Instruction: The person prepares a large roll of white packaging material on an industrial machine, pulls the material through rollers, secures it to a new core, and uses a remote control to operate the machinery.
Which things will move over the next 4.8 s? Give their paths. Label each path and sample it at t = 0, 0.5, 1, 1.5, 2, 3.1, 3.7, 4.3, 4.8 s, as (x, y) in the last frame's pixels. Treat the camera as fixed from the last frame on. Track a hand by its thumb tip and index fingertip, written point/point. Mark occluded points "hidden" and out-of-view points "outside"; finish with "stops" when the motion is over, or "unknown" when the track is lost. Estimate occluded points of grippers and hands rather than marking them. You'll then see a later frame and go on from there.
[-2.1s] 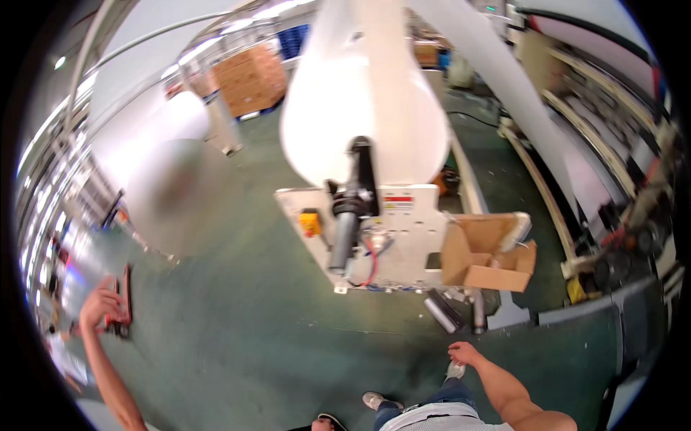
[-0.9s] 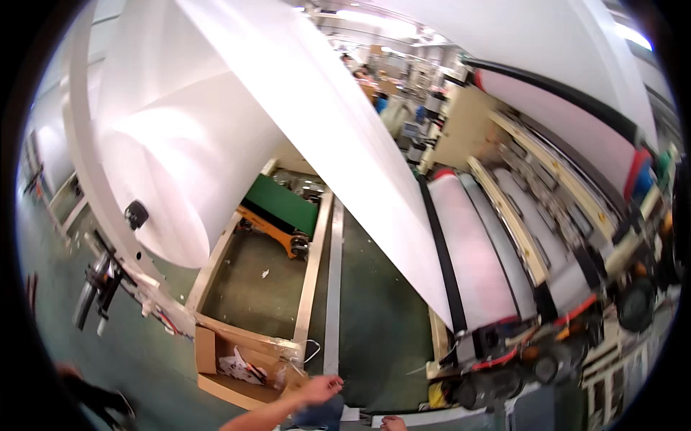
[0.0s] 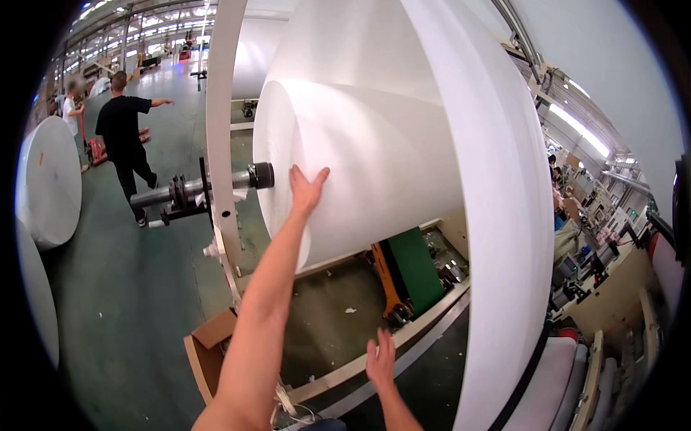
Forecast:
large white material roll: (362, 167) (358, 167) (360, 167) (357, 169) (348, 207) (348, 182) (330, 164) (329, 165) (322, 179)
left hand: (325, 173)/(290, 168) (319, 178)/(293, 170) (336, 177)/(306, 167) (258, 231)/(265, 233) (217, 261)/(219, 255) (157, 395)/(156, 396) (189, 397)/(190, 400) (177, 427)/(180, 430) outside
right hand: (369, 344)/(380, 332) (320, 198)/(332, 177) (332, 203)/(348, 179) (313, 177)/(338, 153) (314, 182)/(338, 155) (310, 247)/(336, 239) (313, 183)/(329, 162) (312, 208)/(331, 197) (310, 215)/(341, 204)

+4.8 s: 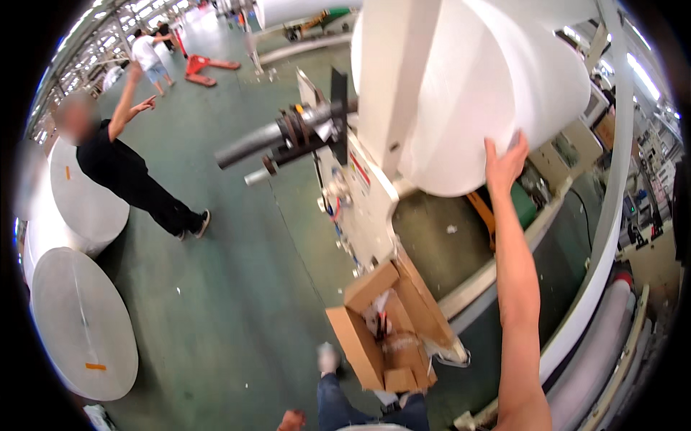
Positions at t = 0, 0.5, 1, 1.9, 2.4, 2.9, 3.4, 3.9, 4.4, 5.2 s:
large white material roll: (486, 97) (449, 154) (454, 143) (657, 232) stops
unwound white sheet: (615, 205) (615, 205) (615, 205) (615, 205) (609, 306) (608, 291) (615, 278) (612, 276) (621, 262) (614, 269)
left hand: (305, 412)/(309, 413) (301, 399)/(302, 398) (294, 398)/(296, 399) (479, 357)/(480, 344) (547, 340)/(547, 336) (572, 347)/(570, 335) (580, 313)/(577, 314) (581, 319)/(579, 316) (587, 298)/(589, 291) (592, 276)/(584, 267)
right hand: (488, 140)/(522, 130) (488, 115)/(519, 93) (487, 110)/(519, 89) (499, 313)/(493, 300) (532, 367)/(513, 361) (546, 318)/(542, 314) (574, 327)/(567, 316) (578, 314)/(572, 311) (590, 308)/(583, 303) (596, 301)/(587, 298)

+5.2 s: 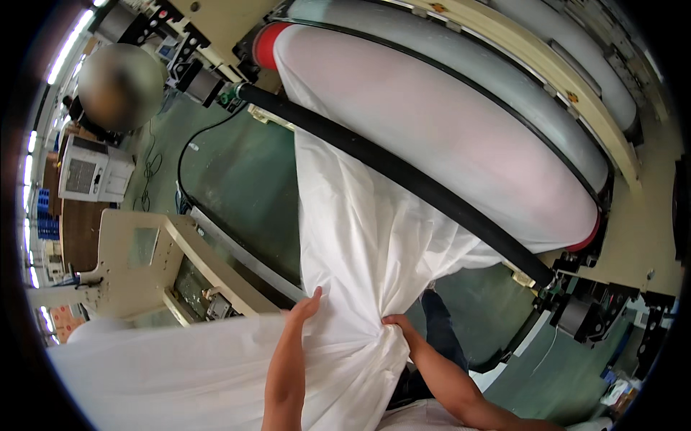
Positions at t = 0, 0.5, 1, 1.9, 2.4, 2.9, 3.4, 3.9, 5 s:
unwound white sheet: (313, 350) (283, 367) (278, 371) (256, 387) (255, 395) (239, 402) (242, 393) (207, 384) hidden
left hand: (319, 286)/(306, 295) (354, 322)/(330, 307) (362, 314)/(350, 307) (374, 295)/(367, 310) (370, 306)/(361, 302) (391, 339)/(376, 348) (389, 306)/(387, 297) (351, 364)/(333, 347) outside
right hand: (384, 319)/(375, 318) (346, 299)/(342, 299) (357, 290)/(354, 291) (364, 274)/(372, 277) (378, 263)/(383, 265) (388, 263)/(387, 264) (382, 263)/(382, 265) (375, 258)/(381, 261) (383, 373)/(377, 364)

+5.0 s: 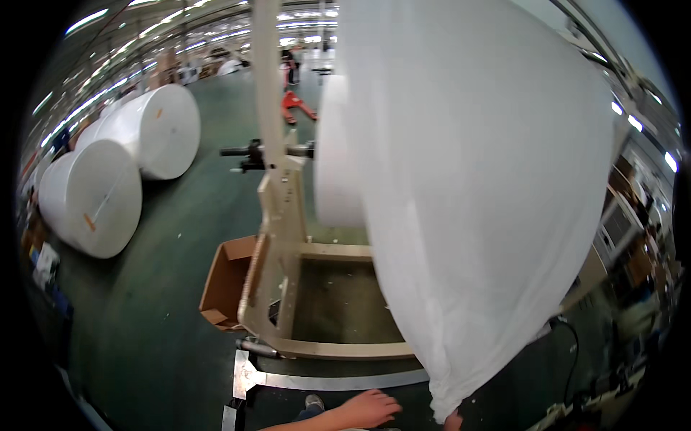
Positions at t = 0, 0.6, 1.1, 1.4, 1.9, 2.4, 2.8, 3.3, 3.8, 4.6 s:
large white material roll: (340, 156) (352, 149) (379, 161) (399, 165) (399, 165) (399, 165) (399, 165) (388, 175) (392, 169) (392, 160)
unwound white sheet: (475, 205) (417, 134) (417, 134) (417, 134) (417, 134) (417, 134) (417, 134) (417, 134) (477, 124) (477, 96)
left hand: (390, 421)/(397, 410) (233, 430)/outside (169, 380)/(169, 382) (130, 309)/(129, 312) (151, 246)/(151, 248) (190, 186)/(190, 187) (247, 142)/(247, 143) (330, 105)/(337, 101) (359, 100)/(373, 97) (355, 82)/(363, 74)
right hand: (437, 405)/(439, 403) (324, 157)/(342, 135) (328, 118)/(347, 99) (253, 176)/(256, 179) (173, 160)/(175, 160) (229, 122)/(234, 121) (300, 99)/(305, 99) (345, 99)/(342, 95) (339, 104)/(339, 101) (340, 102)/(338, 100)

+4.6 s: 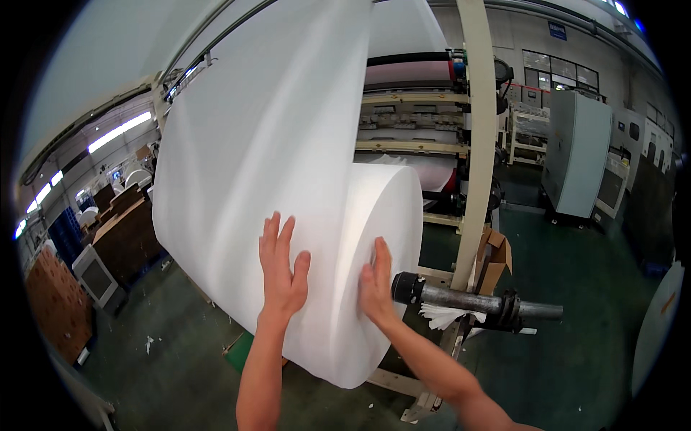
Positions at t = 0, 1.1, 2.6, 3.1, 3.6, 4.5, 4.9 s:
large white material roll: (324, 264) (304, 265) (277, 281) (290, 258) (304, 263) (318, 263) (318, 263)
unwound white sheet: (275, 140) (271, 170) (260, 202) (360, 204) (343, 201) (310, 160) (331, 179)
left hand: (305, 260)/(290, 227) (289, 271)/(273, 238) (263, 235)/(240, 200) (354, 201)/(352, 188) (369, 171)/(366, 176) (357, 134)/(360, 138) (373, 165)/(378, 165)
right hand: (362, 278)/(377, 250) (331, 351)/(364, 311) (227, 160)/(214, 168) (385, 190)/(386, 166) (383, 177)/(388, 171) (389, 176)/(386, 175) (388, 171)/(387, 163)

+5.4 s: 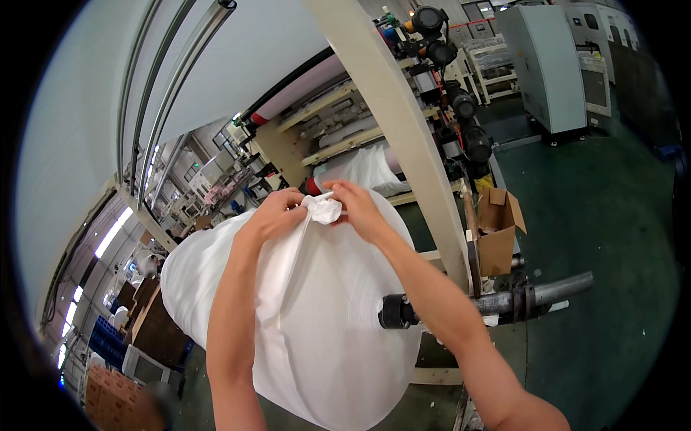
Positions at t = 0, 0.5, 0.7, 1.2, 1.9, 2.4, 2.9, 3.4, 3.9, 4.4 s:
large white material roll: (308, 307) (308, 307) (308, 307) (308, 307) (308, 307) (308, 307) (308, 307) (329, 308) (313, 306) (223, 337)
unwound white sheet: (318, 212) (297, 221) (297, 220) (298, 217) (309, 205) (305, 208) (308, 207) hidden hidden hidden
left hand: (304, 213)/(307, 209) (318, 200)/(306, 203) (315, 199)/(305, 202) (315, 195)/(307, 199) (300, 184)/(299, 185) (307, 191)/(303, 186) (309, 187)/(304, 182) (323, 208)/(317, 193) (335, 220)/(325, 204) (341, 338)/(335, 315)
right hand: (321, 200)/(318, 192) (311, 236)/(310, 223) (313, 233)/(312, 221) (316, 230)/(312, 218) (329, 191)/(325, 186) (321, 200)/(317, 198) (322, 201)/(317, 196) (325, 306)/(322, 287) (462, 385)/(459, 381) outside

